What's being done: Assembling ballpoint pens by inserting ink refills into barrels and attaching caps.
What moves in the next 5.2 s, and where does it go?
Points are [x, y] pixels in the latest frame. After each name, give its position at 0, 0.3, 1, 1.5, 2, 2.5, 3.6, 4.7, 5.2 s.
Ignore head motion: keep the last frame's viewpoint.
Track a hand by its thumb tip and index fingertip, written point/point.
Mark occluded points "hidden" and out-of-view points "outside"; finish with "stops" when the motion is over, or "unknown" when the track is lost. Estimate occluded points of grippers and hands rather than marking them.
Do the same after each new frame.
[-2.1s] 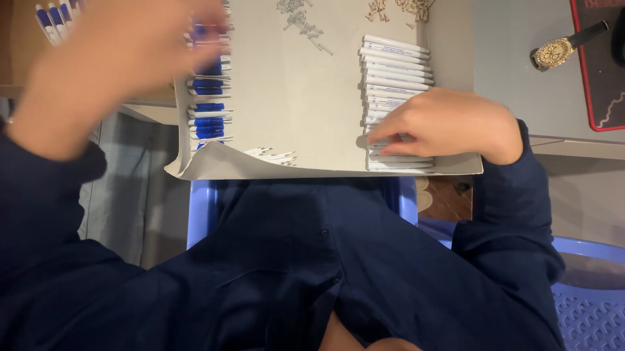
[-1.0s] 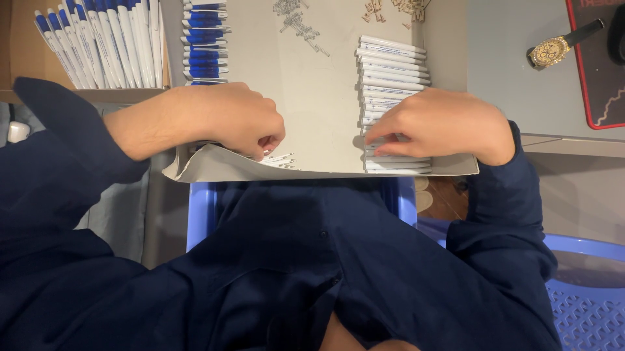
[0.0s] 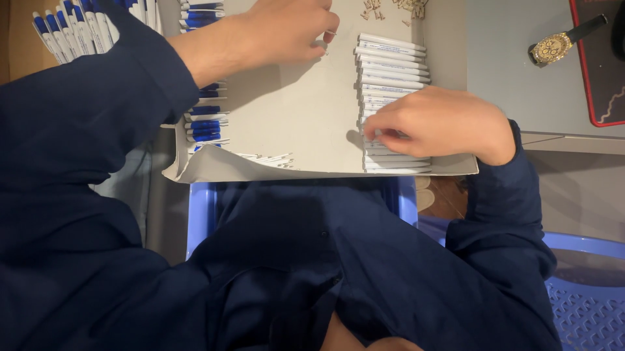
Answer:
white pen barrel: hidden hidden [395, 119] [395, 121] [396, 120] [403, 100] [405, 95] [400, 97] [395, 94]
thin white ink refill: [328, 34] [327, 40] [320, 51] [312, 63] [308, 30] [340, 63] [353, 83] [365, 89] [359, 82]
left hand: [316, 45]/[322, 39] [319, 42]/[318, 43] [319, 50]/[321, 52] [303, 81]/[304, 74] [298, 29]/[300, 31] [346, 65]/[337, 55] [342, 87]/[328, 93] [358, 93]/[347, 91] [351, 85]/[357, 79]
right hand: [387, 134]/[379, 142] [382, 138]/[380, 139] [386, 122]/[382, 126] [384, 121]/[380, 125] [381, 120]/[376, 122] [386, 94]/[379, 103] [385, 91]/[384, 102] [384, 100]/[369, 95] [383, 98]/[370, 67]

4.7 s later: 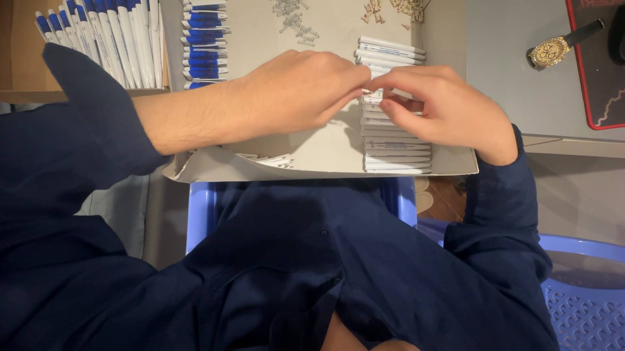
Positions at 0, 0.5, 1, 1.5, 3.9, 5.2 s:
white pen barrel: [400, 98] [396, 96] [395, 103] [387, 98] [324, 83] [328, 81]
left hand: [359, 94]/[348, 93] [352, 86]/[357, 80] [365, 105]/[370, 88] [354, 92]/[357, 82] [325, 70]/[315, 74] [333, 69]/[324, 73]
right hand: [384, 101]/[370, 96] [383, 99]/[371, 69] [380, 105]/[374, 81] [375, 116]/[380, 94] [367, 22]/[372, 22] [347, 61]/[345, 66]

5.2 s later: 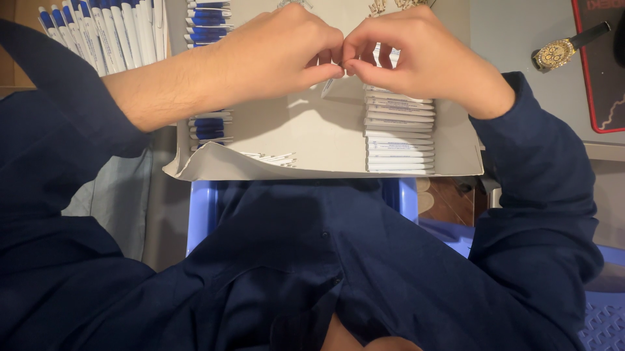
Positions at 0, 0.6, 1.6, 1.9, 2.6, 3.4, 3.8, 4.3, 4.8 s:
white pen barrel: [332, 81] [330, 74] [332, 77] [337, 79] [366, 58] [373, 66] [380, 69] [384, 76] [361, 94]
blue pen cap with white clip: hidden hidden hidden [237, 95] [308, 43] [323, 62] [330, 67] [336, 73] [308, 94]
small beige click plunger: [346, 68] [338, 50] [343, 56] [344, 50] hidden hidden hidden hidden hidden
left hand: [338, 69]/[328, 73] [247, 36]/[252, 40] [204, 103]/[193, 110] [227, 98]/[209, 98] [304, 45]/[306, 51] [321, 62]/[325, 67] [338, 71]/[336, 75] [344, 81]/[338, 93] [317, 97]/[315, 101]
right hand: [352, 61]/[350, 66] [347, 53]/[346, 52] [345, 68]/[353, 48] [345, 63]/[353, 47] [349, 48]/[330, 46] [347, 67]/[357, 56] [349, 73]/[368, 62] [352, 83]/[373, 69] [393, 97]/[385, 88]

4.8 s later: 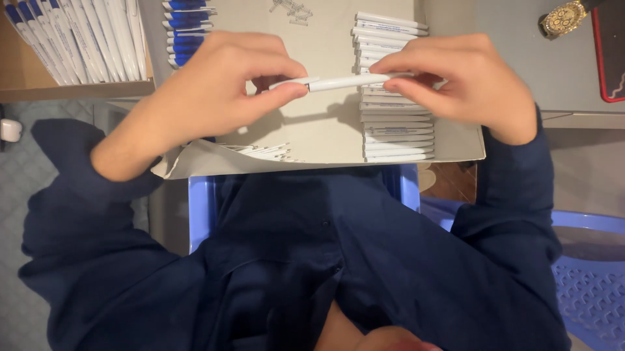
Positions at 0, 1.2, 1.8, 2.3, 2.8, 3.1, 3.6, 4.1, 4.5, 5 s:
blue pen cap with white clip: [295, 85] [294, 68] [282, 72] [277, 82] [280, 81] [279, 79] [279, 80] [279, 81] [275, 76] [278, 82]
left hand: [304, 88]/[303, 92] [299, 66]/[308, 71] [261, 79]/[302, 42] [270, 90]/[275, 83] [270, 88]/[278, 88] [270, 86]/[279, 85] [268, 86]/[278, 86] [268, 89]/[278, 85] [264, 84]/[275, 84] [270, 88]/[280, 84]
right hand: [387, 82]/[378, 72] [378, 81]/[372, 65] [385, 66]/[380, 74] [379, 80]/[378, 84] [385, 69]/[382, 80] [385, 67]/[385, 81] [388, 65]/[392, 97] [391, 61]/[388, 95] [391, 71]/[381, 72] [382, 71]/[383, 82]

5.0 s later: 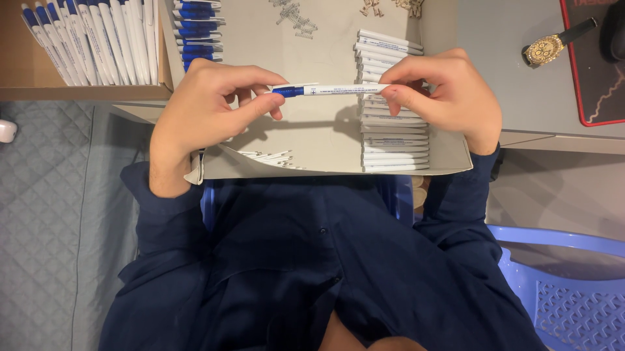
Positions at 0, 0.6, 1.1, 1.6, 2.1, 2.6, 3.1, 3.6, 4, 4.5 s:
white pen barrel: [352, 89] [351, 91] [351, 91] [354, 90] [353, 94] [353, 96] [352, 99] [360, 110] [359, 113] [363, 107]
blue pen cap with white clip: [287, 91] [289, 92] [289, 93] [289, 90] [289, 96] [291, 96] [291, 98] [293, 93] [294, 95] [306, 102]
left hand: [280, 95]/[289, 92] [281, 100]/[290, 97] [283, 105]/[290, 91] [281, 97]/[290, 92] [286, 102]/[295, 100] [287, 104]/[296, 99] [291, 110]/[296, 96] [290, 100]/[302, 96] [292, 100]/[302, 96] [300, 109]/[311, 105]
right hand: [384, 85]/[384, 95] [389, 82]/[394, 109] [391, 81]/[398, 113] [381, 98]/[391, 114] [376, 97]/[395, 118] [382, 91]/[400, 125] [385, 92]/[397, 126] [380, 96]/[390, 123] [368, 130]/[364, 114] [375, 112]/[365, 108]

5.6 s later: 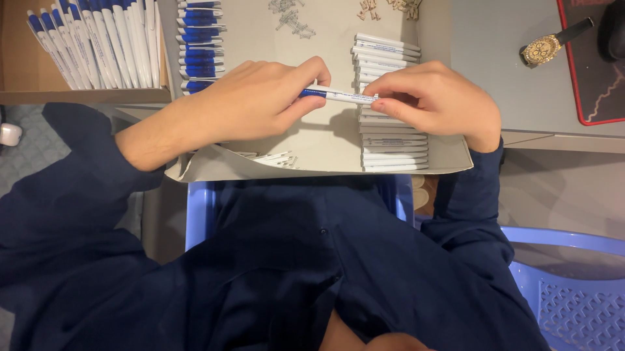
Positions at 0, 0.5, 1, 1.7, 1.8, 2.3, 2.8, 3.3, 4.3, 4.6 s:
white pen barrel: [365, 99] [366, 100] [360, 85] [353, 89] [353, 90] [354, 93] [358, 85] [357, 89] [354, 92] [356, 95]
blue pen cap with white clip: [311, 93] [317, 94] [304, 80] [301, 86] [302, 88] [308, 92] hidden hidden [305, 90] hidden
left hand: [321, 102]/[317, 92] [329, 102]/[332, 94] [313, 84]/[310, 84] [316, 92]/[314, 87] [321, 99]/[321, 84] [325, 99]/[332, 82] [324, 85]/[322, 82] [321, 89]/[299, 88] [322, 98]/[321, 83] [322, 96]/[317, 92]
right hand: [377, 104]/[369, 101] [378, 100]/[365, 103] [377, 97]/[366, 93] [382, 92]/[375, 106] [381, 92]/[384, 111] [382, 92]/[398, 122] [375, 105]/[370, 102] [379, 96]/[372, 98] [384, 89]/[407, 124] [383, 93]/[387, 116]

